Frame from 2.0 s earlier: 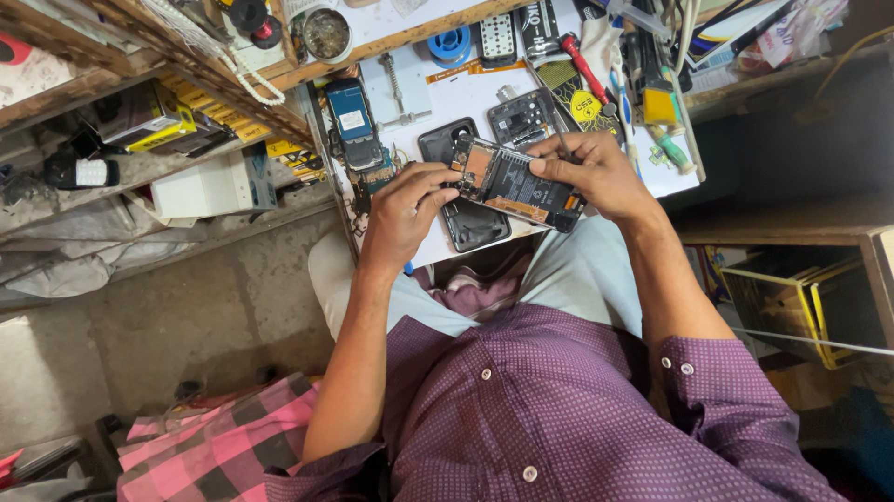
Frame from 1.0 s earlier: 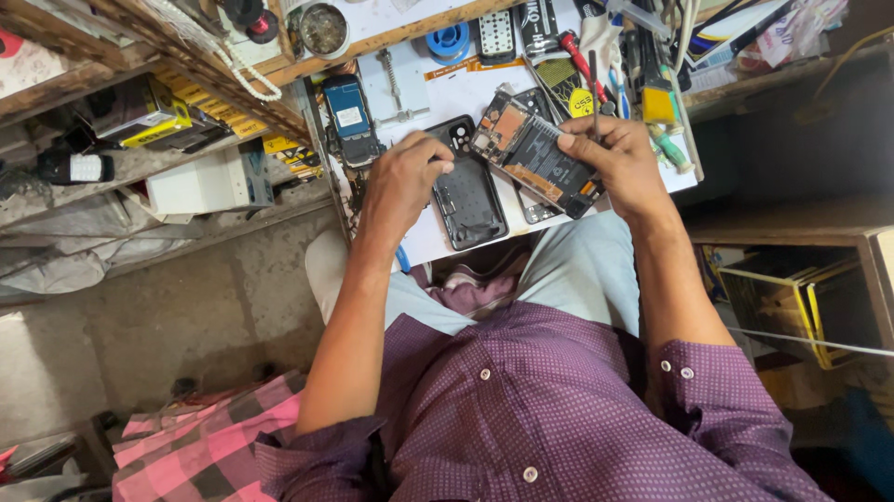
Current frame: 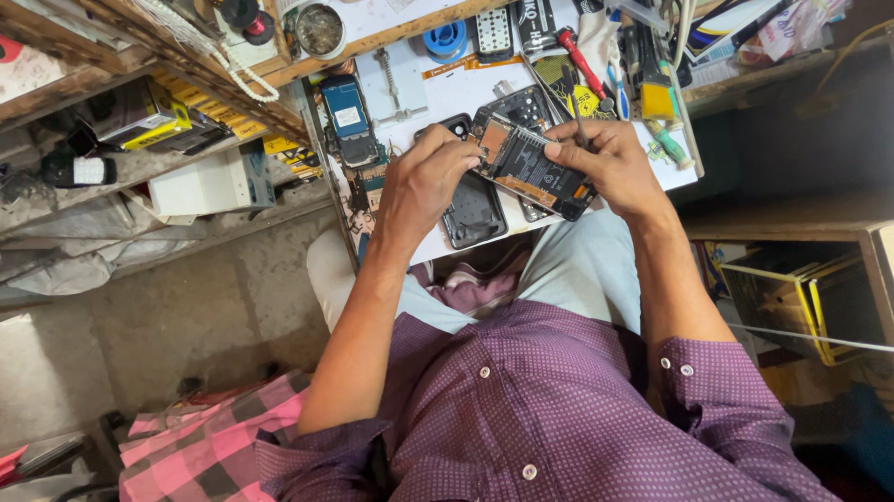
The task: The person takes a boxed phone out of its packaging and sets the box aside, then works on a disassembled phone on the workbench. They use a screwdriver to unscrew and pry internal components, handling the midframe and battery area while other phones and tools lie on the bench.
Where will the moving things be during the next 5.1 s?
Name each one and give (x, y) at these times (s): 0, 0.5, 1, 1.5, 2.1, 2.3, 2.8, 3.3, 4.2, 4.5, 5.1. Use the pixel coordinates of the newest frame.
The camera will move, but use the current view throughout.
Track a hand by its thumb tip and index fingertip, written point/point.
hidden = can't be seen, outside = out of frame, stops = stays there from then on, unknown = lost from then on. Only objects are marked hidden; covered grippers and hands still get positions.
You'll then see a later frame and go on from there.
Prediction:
long thin metal tool: (578, 123) (570, 130) (569, 129) (562, 132) (571, 122) (572, 119) (574, 116) (574, 115) (593, 102) (593, 104) (592, 111)
left hand: (476, 164)/(476, 150) (476, 171)/(471, 161) (476, 172)/(476, 159) (471, 178)/(474, 169) (471, 167)/(463, 152) (472, 167)/(471, 153) (453, 156)/(450, 146) (454, 155)/(455, 147) (455, 181)/(453, 177) (457, 179)/(459, 175) (472, 159)/(468, 153)

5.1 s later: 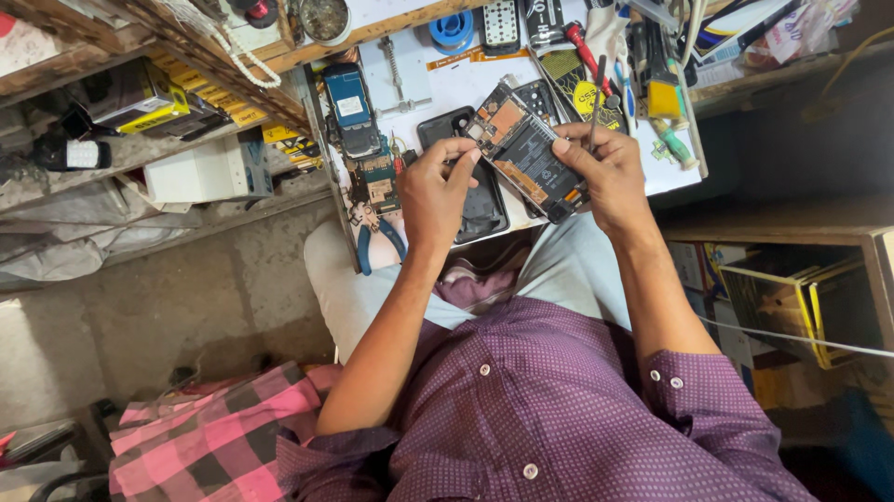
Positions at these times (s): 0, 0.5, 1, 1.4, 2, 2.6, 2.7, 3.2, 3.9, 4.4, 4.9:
opened smartphone with exposed battery: (529, 149) (523, 154) (524, 151) (523, 150) (526, 152) (529, 148) (529, 148) (494, 143) (491, 158) (491, 161) (497, 165)
long thin metal tool: (596, 109) (586, 114) (583, 113) (583, 112) (578, 116) (587, 113) (589, 109) (570, 125) (630, 126) (618, 122) (604, 108)
left hand: (474, 153)/(470, 147) (470, 152)/(466, 149) (478, 147)/(468, 141) (474, 145)/(468, 139) (470, 150)/(464, 132) (458, 163)/(454, 152) (460, 160)/(454, 144) (493, 150)/(431, 91) (491, 164)/(433, 97) (494, 166)/(437, 97) (501, 172)/(445, 101)
right hand: (558, 145)/(552, 136) (551, 148)/(546, 138) (549, 147)/(545, 136) (549, 146)/(545, 135) (548, 146)/(545, 138) (553, 143)/(551, 135) (556, 140)/(552, 133) (572, 124)/(544, 135) (569, 115)/(567, 109) (559, 115)/(553, 108) (563, 110)/(548, 112)

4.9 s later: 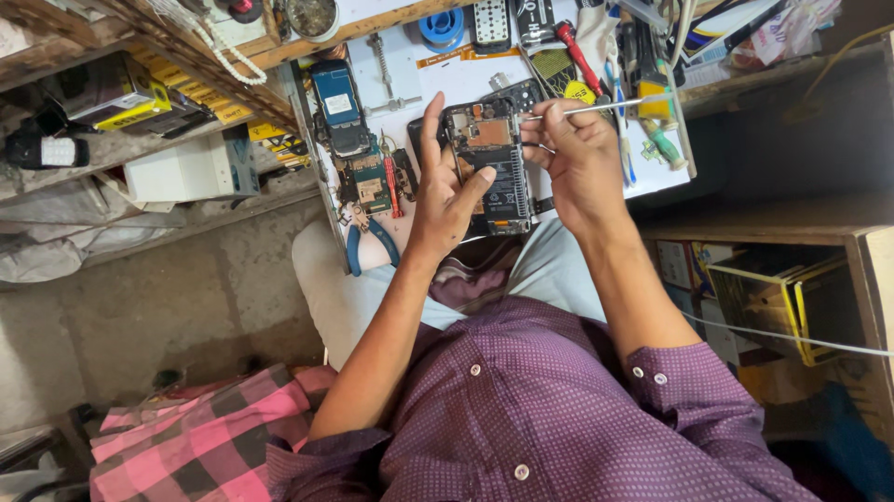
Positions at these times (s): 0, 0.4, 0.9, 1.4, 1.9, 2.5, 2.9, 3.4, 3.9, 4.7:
long thin metal tool: (594, 107) (594, 107) (593, 107) (603, 106) (559, 84) (573, 85) (576, 84) (577, 74) (575, 78) (553, 76)
left hand: (492, 172)/(435, 100) (494, 168)/(459, 120) (493, 161)/(468, 119) (489, 162)/(464, 122) (494, 159)/(467, 120) (495, 162)/(452, 95) (496, 159)/(454, 102) (497, 158)/(464, 111) (493, 158)/(465, 111) (493, 160)/(473, 103)
right hand: (553, 110)/(539, 111) (561, 106)/(544, 110) (561, 107)/(545, 110) (578, 102)/(561, 103) (525, 122)/(531, 102) (523, 110)/(528, 105) (522, 112)/(530, 109) (529, 112)/(533, 108) (528, 113)/(534, 100) (509, 119)/(517, 107)

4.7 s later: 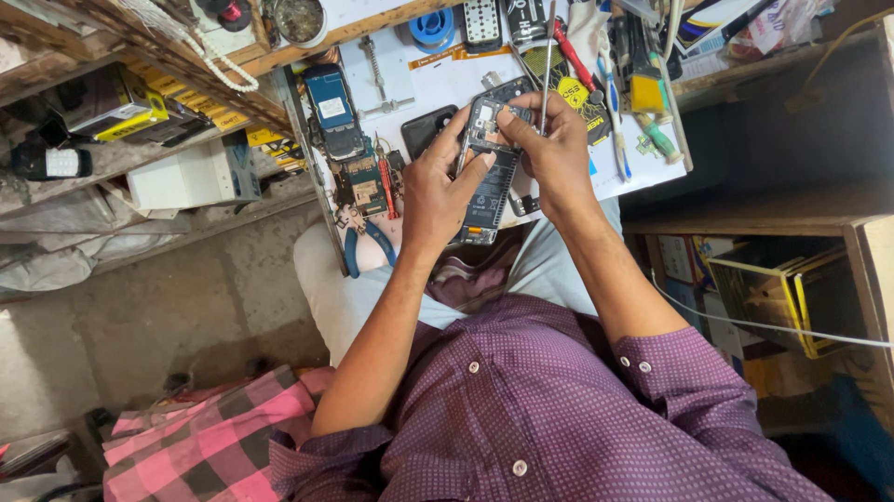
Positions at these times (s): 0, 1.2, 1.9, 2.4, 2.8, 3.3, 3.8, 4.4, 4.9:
opened smartphone with exposed battery: (489, 167) (443, 126) (404, 148) (410, 152) (408, 153) stops
long thin metal tool: (548, 72) (558, 108) (595, 122) (586, 130) (580, 129) (578, 130) (542, 138) (559, 156) (536, 134)
left hand: (490, 159)/(467, 102) (453, 157)/(448, 137) (414, 149)/(415, 125) (422, 154)/(415, 127) (422, 154)/(414, 126) (420, 154)/(415, 129) (417, 156)/(410, 129) (417, 158)/(409, 132) (421, 164)/(412, 135)
right hand: (504, 117)/(513, 105) (514, 130)/(513, 135) (588, 112)/(544, 124) (539, 119)/(525, 114) (538, 120)/(520, 119) (536, 121)/(518, 121) (523, 132)/(507, 123) (511, 143)/(498, 133) (514, 132)/(502, 133)

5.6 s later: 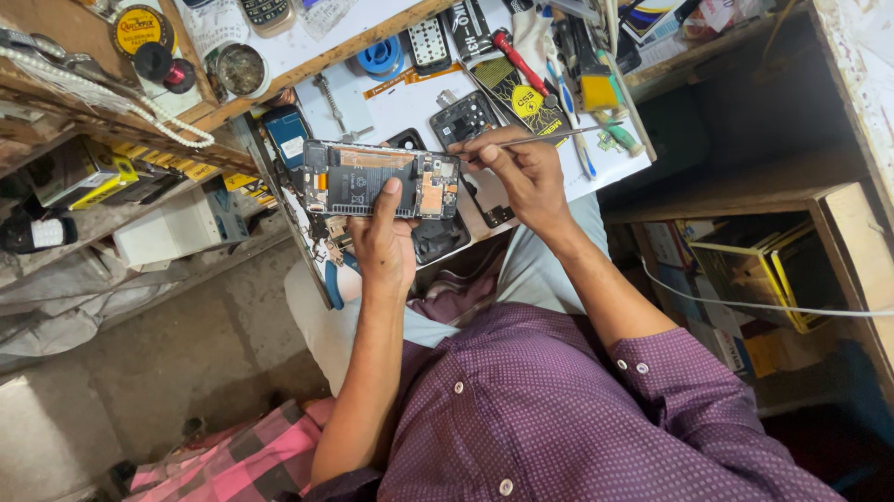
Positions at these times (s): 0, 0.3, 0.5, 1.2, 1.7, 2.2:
opened smartphone with exposed battery: (380, 180) (379, 180) (384, 183) (399, 184) (384, 180) (369, 174)
long thin metal tool: (542, 137) (489, 158) (499, 150) (521, 101) (547, 97) hidden
left hand: (394, 183)/(380, 153) (394, 185)/(381, 157) (397, 187)/(387, 160) (410, 194)/(405, 172) (388, 184)/(386, 163) (372, 182)/(367, 156)
right hand: (485, 149)/(471, 146) (475, 171)/(468, 167) (478, 154)/(471, 158) (493, 129)/(484, 152) (515, 119)/(499, 119) (555, 137)/(552, 94)

